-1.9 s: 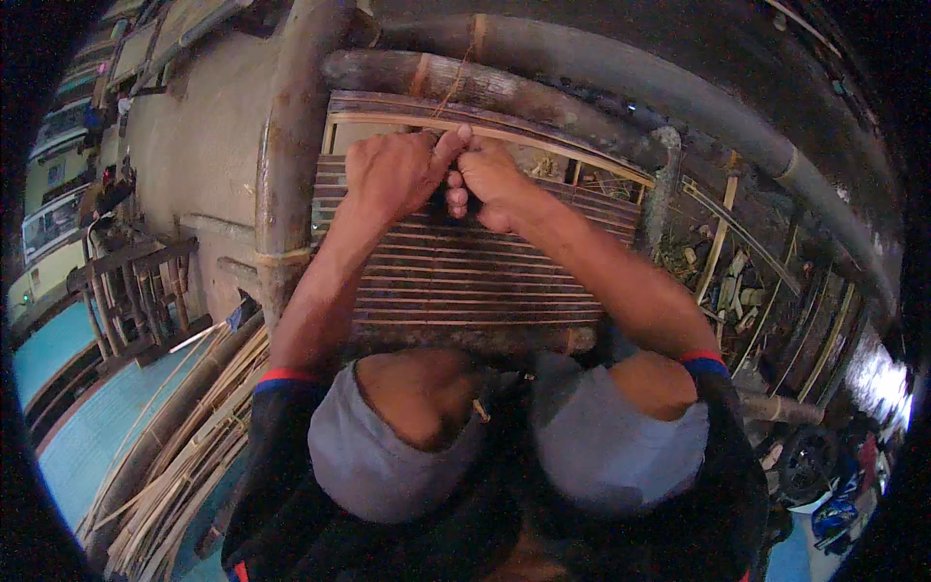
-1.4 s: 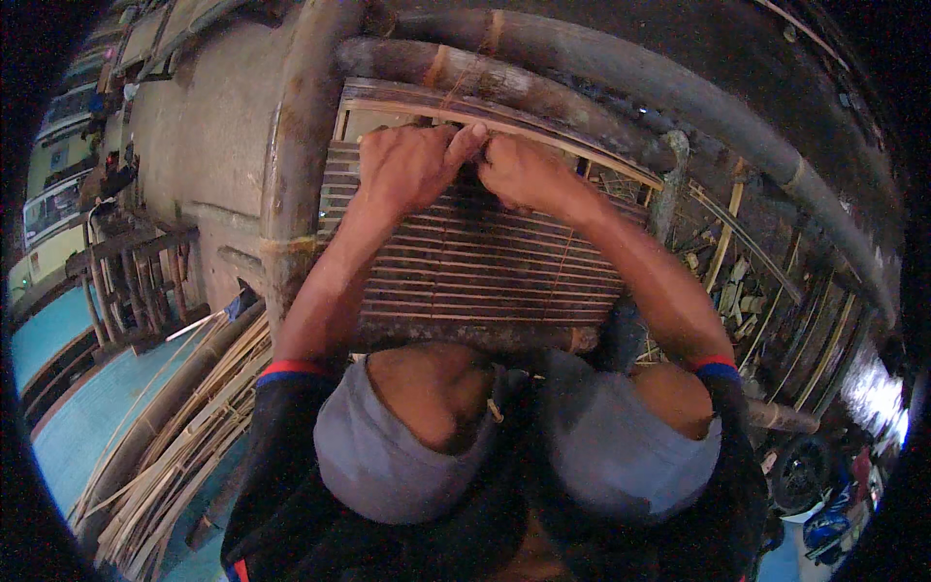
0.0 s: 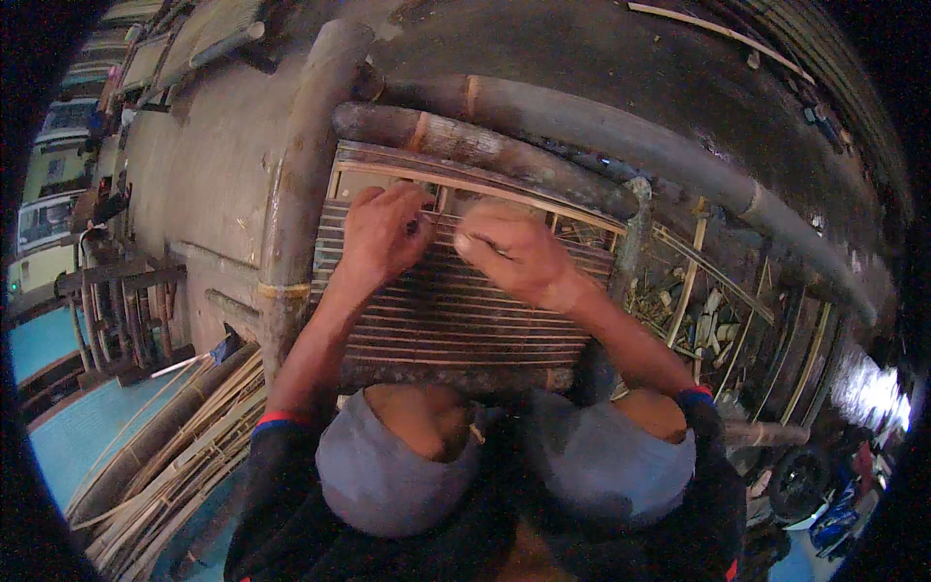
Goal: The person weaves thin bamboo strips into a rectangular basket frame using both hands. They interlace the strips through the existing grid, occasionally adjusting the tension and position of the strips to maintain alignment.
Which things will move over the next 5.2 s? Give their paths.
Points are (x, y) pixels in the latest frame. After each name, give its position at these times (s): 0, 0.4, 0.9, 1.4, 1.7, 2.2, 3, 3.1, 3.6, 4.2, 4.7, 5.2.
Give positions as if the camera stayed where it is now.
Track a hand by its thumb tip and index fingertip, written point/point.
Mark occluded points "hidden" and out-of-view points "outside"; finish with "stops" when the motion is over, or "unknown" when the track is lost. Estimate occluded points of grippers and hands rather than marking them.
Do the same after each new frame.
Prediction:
thin binding strand: (444, 227) (465, 209) (430, 224) (468, 237) hidden hidden hidden hidden hidden (499, 214) (428, 160) (448, 200)
dark bamboo slat: (484, 182) (484, 182) (484, 182) (484, 182) (494, 191) (491, 208) (481, 218) (481, 214) (484, 216) (480, 218) (468, 215) (478, 215)
left hand: (427, 220)/(428, 210) (435, 231)/(419, 220) (441, 225)/(450, 227) (448, 246)/(455, 222) (421, 200)/(427, 179) (418, 194)/(418, 181) (425, 213)/(421, 205) (434, 212)/(432, 200) (434, 214)/(428, 205) (431, 216)/(415, 209) (430, 185)/(423, 202) (446, 184)/(418, 207)
right hand: (463, 246)/(478, 245) (500, 205)/(492, 216) (432, 214)/(438, 241) (494, 214)/(486, 222) (549, 231)/(550, 213) (539, 238)/(542, 223) (540, 241)/(538, 232) (544, 240)/(543, 230) (543, 242)/(543, 230) (558, 222)/(552, 235) (497, 203)/(502, 189) (435, 208)/(427, 208)

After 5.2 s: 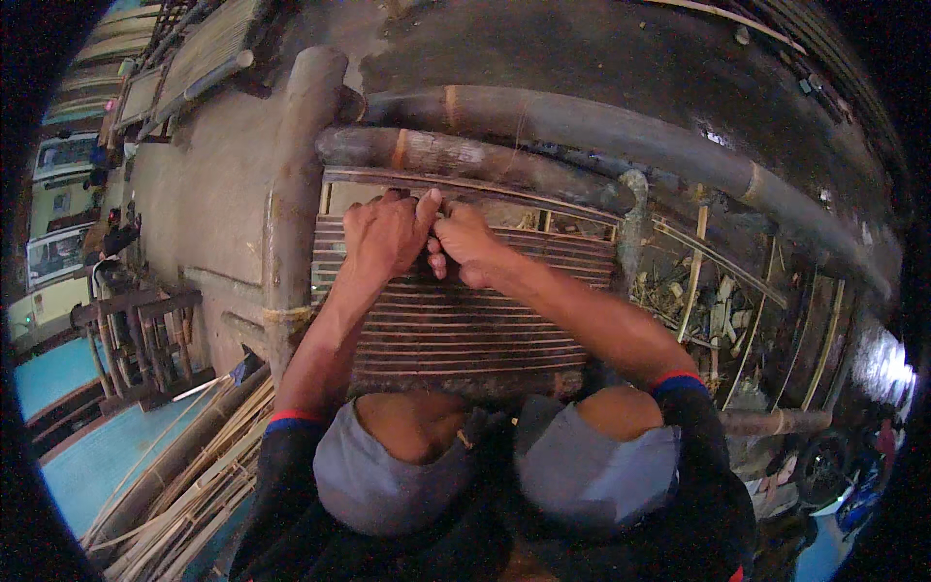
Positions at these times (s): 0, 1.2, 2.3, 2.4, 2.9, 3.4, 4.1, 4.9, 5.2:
thin binding strand: (439, 212) (438, 211) (448, 226) (443, 224) (426, 207) (450, 190) (435, 219) (440, 207) (441, 212)
left hand: (433, 197)/(411, 222) (431, 196)/(411, 219) (421, 213)/(410, 214) (413, 206)/(402, 205) (411, 197)/(415, 198) (424, 216)/(415, 211) (429, 203)/(408, 218) (434, 194)/(414, 213) (436, 192)/(410, 214)
right hand: (428, 222)/(420, 222) (426, 212)/(421, 225) (466, 222)/(470, 222) (467, 223)/(476, 200) (426, 226)/(441, 206) (471, 147)/(463, 173) (424, 228)/(425, 235) (430, 215)/(419, 220) (428, 214)/(419, 221)

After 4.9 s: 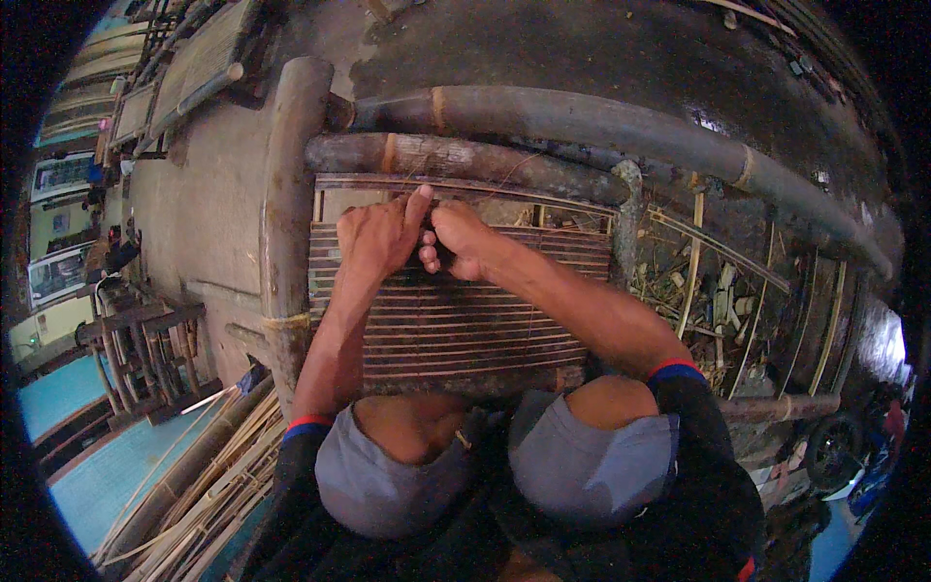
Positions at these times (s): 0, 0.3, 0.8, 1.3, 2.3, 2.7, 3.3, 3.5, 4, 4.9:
thin binding strand: (433, 208) (434, 213) (433, 216) (438, 224) (417, 215) (428, 254) (419, 220) (416, 221) (427, 239) (427, 248)
left hand: (426, 195)/(408, 216) (428, 194)/(405, 217) (426, 201)/(410, 210) (423, 216)/(402, 223) (412, 224)/(411, 211) (412, 228)/(409, 213) (405, 229)/(397, 230) (403, 229)/(398, 229) (406, 233)/(410, 223) (543, 231)/(518, 237)
right hand: (424, 216)/(413, 223) (422, 216)/(413, 224) (440, 225)/(448, 232) (454, 227)/(469, 232) (442, 235)/(436, 216) (445, 287)/(461, 290) (435, 183)/(443, 211) (424, 201)/(436, 226) (429, 308)/(443, 303) (564, 230)/(567, 231)

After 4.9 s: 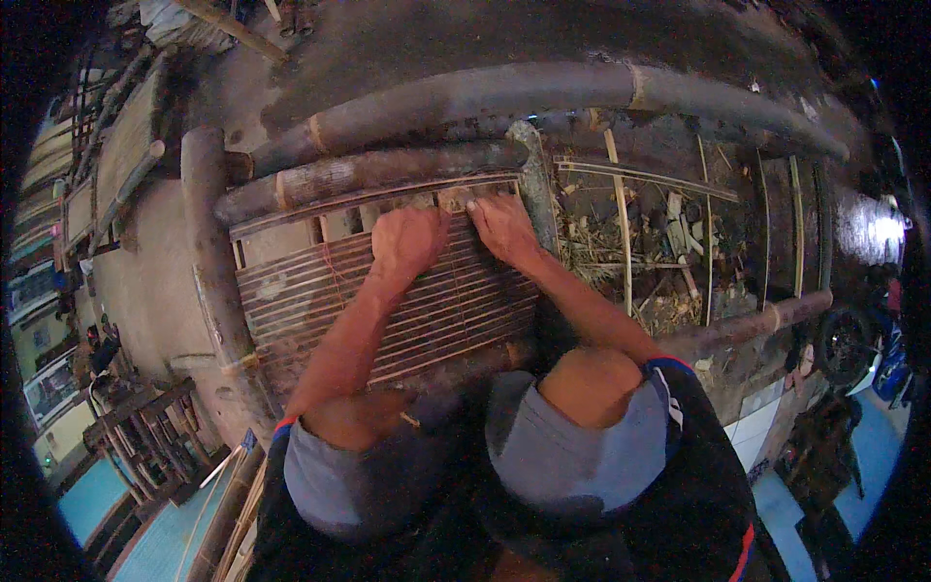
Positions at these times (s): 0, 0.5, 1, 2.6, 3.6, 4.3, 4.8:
left hand: (449, 216)/(431, 229) (437, 208)/(420, 228) (439, 200)/(418, 226) (444, 228)/(443, 216) (469, 244)/(466, 219) (449, 226)/(439, 198) (448, 220)/(435, 186)
right hand: (474, 208)/(480, 209) (475, 209)/(480, 208) (441, 221)/(437, 223) (464, 224)/(469, 218) (472, 190)/(483, 215) (490, 196)/(489, 185) (489, 193)/(491, 187)

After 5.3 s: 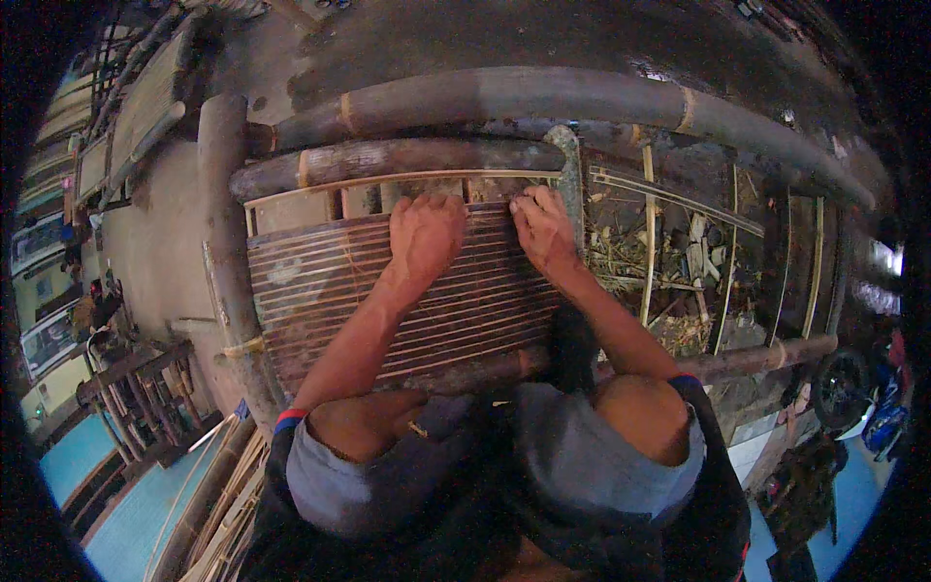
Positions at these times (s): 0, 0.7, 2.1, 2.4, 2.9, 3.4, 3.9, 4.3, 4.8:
thin binding strand: hidden (482, 147) (509, 153) (479, 199) (477, 198) (470, 206) (468, 200) (454, 206) hidden
left hand: (460, 215)/(452, 208) (458, 193)/(442, 206) (468, 201)/(449, 206) (468, 203)/(462, 201) (460, 228)/(464, 221) (453, 204)/(454, 200) (454, 215)/(441, 218) (443, 223)/(445, 218) (324, 224)/(318, 218)
right hand: (518, 204)/(521, 201) (515, 160)/(495, 159) (502, 196)/(512, 195) (480, 201)/(479, 214) (485, 195)/(487, 198) (492, 201)/(486, 217) (498, 159)/(501, 178) (449, 203)/(457, 214) (411, 280)/(432, 254)

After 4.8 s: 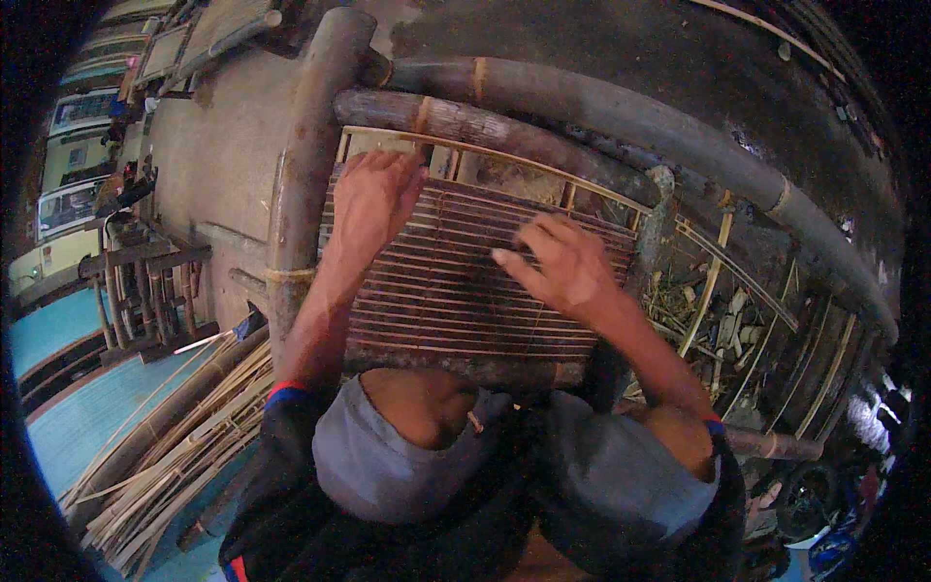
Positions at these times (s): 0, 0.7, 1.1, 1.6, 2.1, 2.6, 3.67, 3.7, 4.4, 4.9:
thin binding strand: (438, 208) (457, 192) (451, 180) (454, 172) (461, 160) (465, 186) (473, 241) (479, 260) (436, 150) (396, 157)
left hand: (425, 175)/(420, 167) (445, 186)/(431, 181) (432, 145)/(434, 169) (462, 159)/(440, 162) (449, 155)/(433, 158) (445, 172)/(427, 166) (456, 263)/(460, 252) (453, 259)/(456, 244) (444, 190)/(442, 160) (392, 169)/(403, 149)
right hand: (498, 264)/(525, 245) (474, 181)/(474, 213) (458, 187)/(451, 191) (448, 174)/(440, 177) (474, 175)/(490, 171) (484, 203)/(499, 207) (452, 201)/(448, 215) (455, 199)/(452, 213) (452, 146)/(455, 178) (408, 158)/(412, 172)

